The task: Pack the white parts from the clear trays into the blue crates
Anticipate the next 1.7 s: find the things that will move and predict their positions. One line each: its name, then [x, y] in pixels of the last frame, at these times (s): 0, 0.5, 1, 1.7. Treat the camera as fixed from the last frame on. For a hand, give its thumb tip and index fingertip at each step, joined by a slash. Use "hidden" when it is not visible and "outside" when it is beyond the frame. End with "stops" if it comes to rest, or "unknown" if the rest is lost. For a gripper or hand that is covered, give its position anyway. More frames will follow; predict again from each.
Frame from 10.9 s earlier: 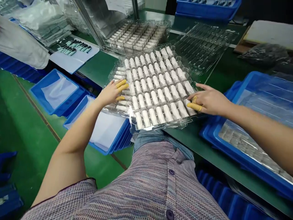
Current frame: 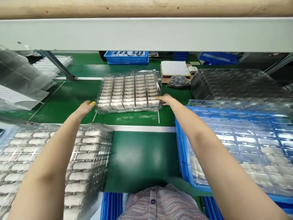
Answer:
right hand: [155, 99]/[159, 98] [158, 92]/[160, 93] [172, 84]/[164, 86] [141, 93]/[139, 96]

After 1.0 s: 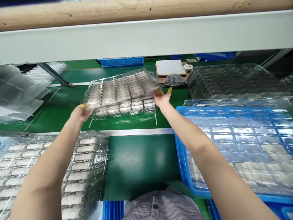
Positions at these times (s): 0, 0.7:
right hand: [166, 84]/[158, 87] [135, 96]/[133, 99]

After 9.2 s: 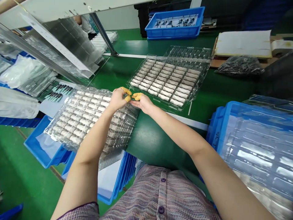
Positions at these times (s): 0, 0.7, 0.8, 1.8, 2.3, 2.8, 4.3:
clear tray of white parts: [166, 81] [166, 81] [166, 81] [164, 81] [171, 78] [182, 74] [84, 123]
left hand: [128, 97]/[131, 95] [135, 100]/[133, 93] [135, 101]/[134, 95] [135, 101]/[136, 96] [140, 102]/[141, 98] [145, 80]/[146, 85] [61, 137]/[47, 139]
right hand: [135, 101]/[134, 95] [142, 97]/[142, 94] [148, 95]/[147, 92] [192, 92]/[195, 90] unknown

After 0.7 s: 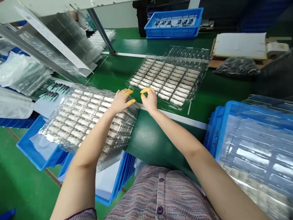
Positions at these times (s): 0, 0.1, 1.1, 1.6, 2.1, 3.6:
clear tray of white parts: [165, 81] [165, 81] [163, 81] [170, 78] [182, 73] [82, 122]
left hand: [135, 100]/[133, 92] [135, 100]/[134, 94] [135, 100]/[136, 96] [140, 102]/[141, 98] [145, 79]/[146, 84] [57, 138]/[42, 140]
right hand: [142, 97]/[142, 94] [148, 94]/[147, 92] [191, 92]/[194, 90] unknown

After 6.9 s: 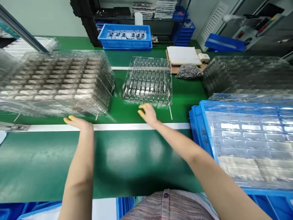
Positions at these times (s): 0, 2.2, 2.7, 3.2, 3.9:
empty clear plastic tray: [147, 81] [141, 80] stops
empty clear plastic tray: [252, 144] hidden hidden [132, 169] [133, 171]

